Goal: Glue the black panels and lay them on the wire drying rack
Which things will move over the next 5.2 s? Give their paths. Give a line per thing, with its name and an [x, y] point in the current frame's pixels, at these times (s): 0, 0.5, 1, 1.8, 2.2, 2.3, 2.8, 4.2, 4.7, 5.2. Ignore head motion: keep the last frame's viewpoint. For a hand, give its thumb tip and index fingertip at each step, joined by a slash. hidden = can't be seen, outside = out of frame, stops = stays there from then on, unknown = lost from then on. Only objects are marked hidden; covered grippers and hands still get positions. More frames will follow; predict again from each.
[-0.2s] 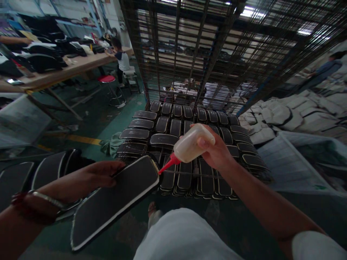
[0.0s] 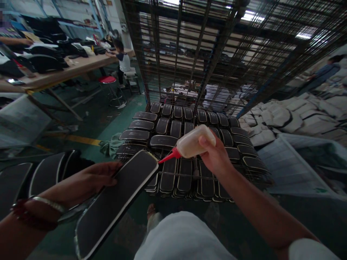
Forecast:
glue bottle with red nozzle: [193, 142] [187, 146] [177, 160] [165, 191] [160, 200] [158, 203] [156, 167] [190, 173] [187, 176] [186, 178]
black panel with white edging: [117, 202] [120, 202] [122, 201] [124, 200] [118, 197] [116, 195] [134, 203] [125, 200] [123, 196] [125, 185]
left hand: [115, 182]/[130, 161] [124, 182]/[129, 169] [127, 182]/[130, 173] [123, 185]/[128, 175] [115, 187]/[116, 176] [114, 187]/[111, 178] [128, 194]/[128, 185] [123, 198]/[122, 193] [121, 193]/[121, 189] [122, 182]/[122, 179]
right hand: [199, 136]/[197, 131] [193, 140]/[193, 138] [183, 153]/[184, 148] [170, 189]/[171, 167] [164, 199]/[166, 177] [163, 194]/[163, 180] [155, 167]/[161, 155] [191, 168]/[190, 166] [187, 172]/[189, 170] [185, 173]/[188, 173]

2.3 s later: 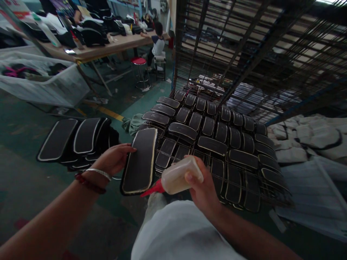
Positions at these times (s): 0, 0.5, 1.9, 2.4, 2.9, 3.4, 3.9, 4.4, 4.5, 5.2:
glue bottle with red nozzle: [179, 177] [180, 146] [204, 164] [200, 166] [198, 168] stops
black panel with white edging: [140, 161] [154, 172] [139, 169] [137, 164] [140, 156] [144, 151] [145, 150] [145, 149] stops
left hand: [139, 153]/[138, 146] [150, 163]/[151, 155] [139, 167]/[138, 164] [137, 163]/[137, 160] [140, 154]/[140, 152] [141, 150]/[141, 149] [142, 148]/[140, 147] [142, 148]/[140, 146] [142, 148]/[140, 146] [143, 151]/[141, 146]
right hand: [187, 170]/[184, 160] [182, 145]/[186, 137] [206, 159]/[206, 158] [201, 162]/[202, 161] [199, 163]/[201, 164] stops

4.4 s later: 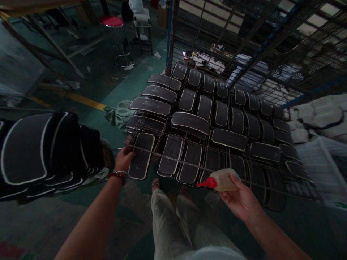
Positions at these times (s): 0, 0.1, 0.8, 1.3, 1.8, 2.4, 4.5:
glue bottle with red nozzle: [222, 181] [222, 181] [221, 181] [220, 182] [219, 183] [221, 183] [215, 170]
black panel with white edging: [142, 155] [142, 155] [143, 154] [143, 153] [142, 152] [144, 151] [118, 152]
black panel with white edging: [25, 148] [25, 148] [25, 148] [25, 148] [25, 148] [25, 148] outside

